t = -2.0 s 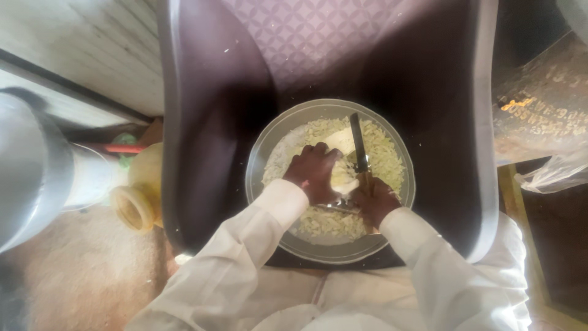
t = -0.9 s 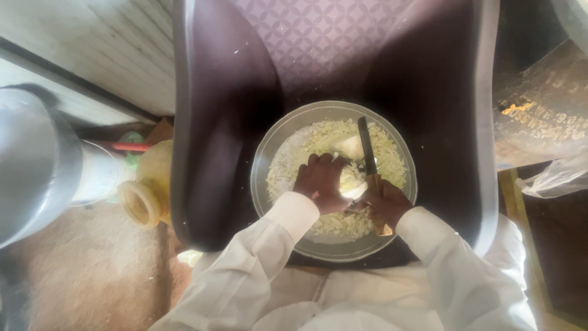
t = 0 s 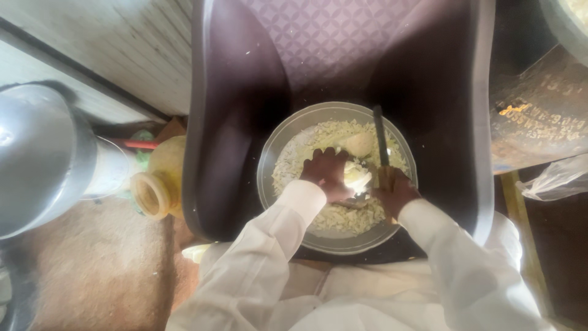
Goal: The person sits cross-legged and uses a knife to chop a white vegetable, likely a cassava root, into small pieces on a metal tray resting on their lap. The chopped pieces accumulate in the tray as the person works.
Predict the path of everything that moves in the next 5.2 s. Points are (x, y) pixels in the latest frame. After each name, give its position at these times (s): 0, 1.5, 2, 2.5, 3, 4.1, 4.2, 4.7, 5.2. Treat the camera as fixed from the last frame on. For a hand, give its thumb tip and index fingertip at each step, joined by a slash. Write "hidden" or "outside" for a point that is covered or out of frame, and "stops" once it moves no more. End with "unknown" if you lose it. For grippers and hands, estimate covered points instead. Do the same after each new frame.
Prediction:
knife with wooden handle: (383, 154) (382, 152) (374, 157) (367, 153) (363, 151) (373, 190) (373, 197) (379, 192) (370, 194)
left hand: (347, 193)/(345, 159) (354, 207)/(350, 157) (344, 211)/(351, 160) (347, 214)/(352, 167) (347, 216)/(351, 164) (338, 197)/(336, 167) (337, 199)/(337, 165) (342, 202)/(338, 166) (347, 204)/(338, 166)
right hand: (373, 190)/(384, 174) (360, 185)/(364, 188) (354, 194)/(359, 190) (348, 186)/(354, 186) (347, 182)/(355, 182) (375, 235)/(384, 220) (373, 238)/(385, 223) (378, 231)/(385, 218) (372, 233)/(376, 221)

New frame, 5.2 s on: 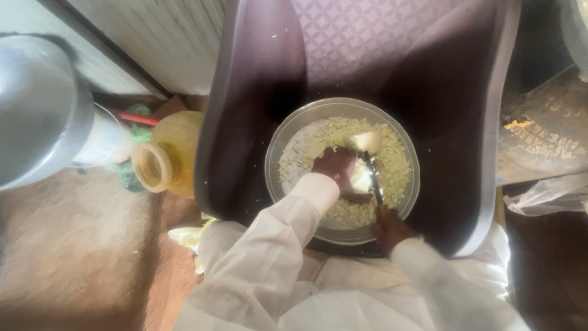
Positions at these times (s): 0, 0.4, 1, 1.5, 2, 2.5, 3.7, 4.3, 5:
knife with wooden handle: (377, 188) (378, 187) (370, 196) (370, 197) (371, 196) (370, 199) (388, 199) (392, 192) (375, 192)
left hand: (359, 196)/(351, 157) (364, 201)/(351, 151) (346, 186)/(350, 153) (353, 193)/(348, 155) (348, 188)/(351, 153) (349, 187)/(350, 156) (365, 198)/(349, 153) (371, 200)/(364, 151) (361, 196)/(355, 158)
right hand: (376, 227)/(380, 216) (376, 228)/(382, 220) (364, 228)/(374, 220) (365, 232)/(377, 216) (365, 229)/(377, 217) (365, 230)/(375, 218) (389, 242)/(396, 226) (386, 234)/(390, 224) (368, 230)/(379, 220)

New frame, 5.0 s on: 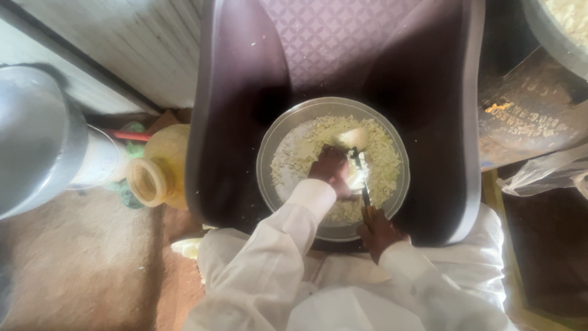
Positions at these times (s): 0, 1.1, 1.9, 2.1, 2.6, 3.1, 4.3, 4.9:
knife with wooden handle: (364, 188) (362, 187) (359, 202) (372, 193) (360, 188) (356, 200) (359, 193) (358, 202)
left hand: (349, 194)/(341, 157) (346, 195)/(334, 162) (338, 192)/(327, 155) (338, 186)/(332, 158) (343, 192)/(332, 159) (346, 194)/(331, 152) (343, 198)/(331, 151) (347, 199)/(332, 154)
right hand: (360, 227)/(370, 216) (362, 230)/(372, 218) (362, 239)/(366, 222) (372, 238)/(381, 224) (357, 227)/(370, 218) (357, 237)/(365, 224) (355, 230)/(366, 224) (361, 236)/(369, 221)

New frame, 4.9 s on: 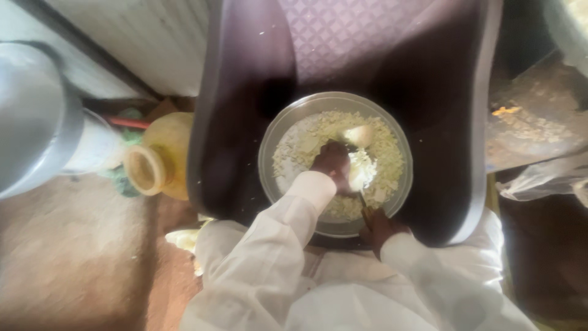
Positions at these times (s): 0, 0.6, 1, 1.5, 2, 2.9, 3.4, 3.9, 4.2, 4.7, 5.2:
knife with wooden handle: (361, 197) (370, 187) (364, 182) (353, 175) (367, 195) (359, 180) (352, 175) (362, 197) (375, 189) (363, 189) (360, 186)
left hand: (352, 193)/(338, 147) (346, 190)/(335, 143) (350, 186)/(340, 147) (348, 185)/(336, 148) (351, 180)/(336, 146) (341, 182)/(336, 151) (343, 180)/(336, 147) (349, 189)/(331, 143) (348, 192)/(334, 144) stops
right hand: (363, 230)/(371, 216) (370, 232)/(381, 222) (359, 225)/(373, 211) (351, 217)/(362, 204) (370, 234)/(376, 223) (354, 222)/(370, 210) (354, 213)/(366, 203) (365, 233)/(369, 215) (376, 235)/(379, 224) (362, 233)/(372, 214) (357, 224)/(373, 211)

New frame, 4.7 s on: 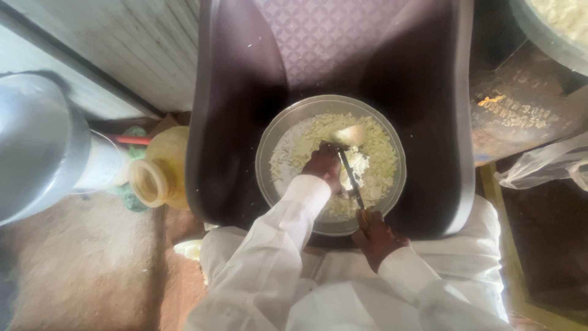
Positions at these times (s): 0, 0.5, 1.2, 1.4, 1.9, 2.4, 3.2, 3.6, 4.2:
knife with wooden handle: (356, 189) (352, 187) (349, 196) (357, 202) (353, 186) (346, 178) (345, 181) (354, 194) (349, 186)
left hand: (344, 198)/(330, 145) (341, 197)/(332, 153) (330, 180)/(323, 146) (331, 185)/(324, 147) (332, 182)/(324, 145) (333, 178)/(326, 147) (342, 186)/(329, 147) (333, 183)/(323, 147) (330, 183)/(322, 149)
right hand: (356, 234)/(366, 214) (350, 225)/(366, 211) (352, 230)/(357, 211) (363, 238)/(368, 220) (355, 227)/(366, 213) (345, 214)/(360, 204) (349, 216)/(354, 195) (357, 228)/(364, 216) (351, 229)/(364, 213)

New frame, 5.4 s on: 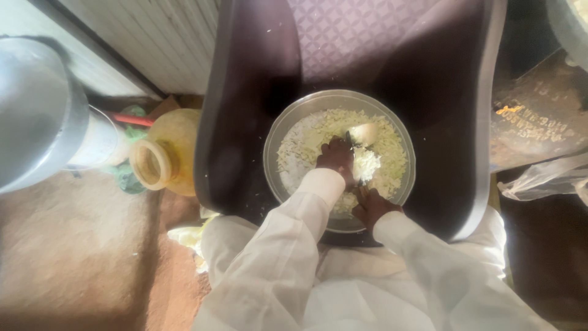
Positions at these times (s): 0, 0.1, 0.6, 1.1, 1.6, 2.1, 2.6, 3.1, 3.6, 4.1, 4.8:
knife with wooden handle: (356, 171) (354, 171) (361, 193) (378, 186) (372, 175) (362, 179) (369, 199) (375, 187) (365, 179) (377, 181) (385, 191)
left hand: (351, 177)/(339, 143) (352, 178)/(338, 143) (350, 176)/(339, 144) (347, 176)/(342, 142) (350, 182)/(353, 138) (352, 182)/(347, 142) (349, 182)/(346, 140) (349, 179)/(346, 139) (352, 183)/(346, 141) (362, 187)/(348, 136) (361, 192)/(347, 139)
right hand: (355, 209)/(368, 199) (355, 210)/(366, 199) (366, 232)/(371, 215) (379, 230)/(386, 219) (370, 213)/(382, 205) (360, 209)/(375, 202) (376, 236)/(379, 220) (372, 226)/(379, 211) (370, 222)/(380, 208) (377, 221)/(386, 208) (380, 226)/(389, 210)

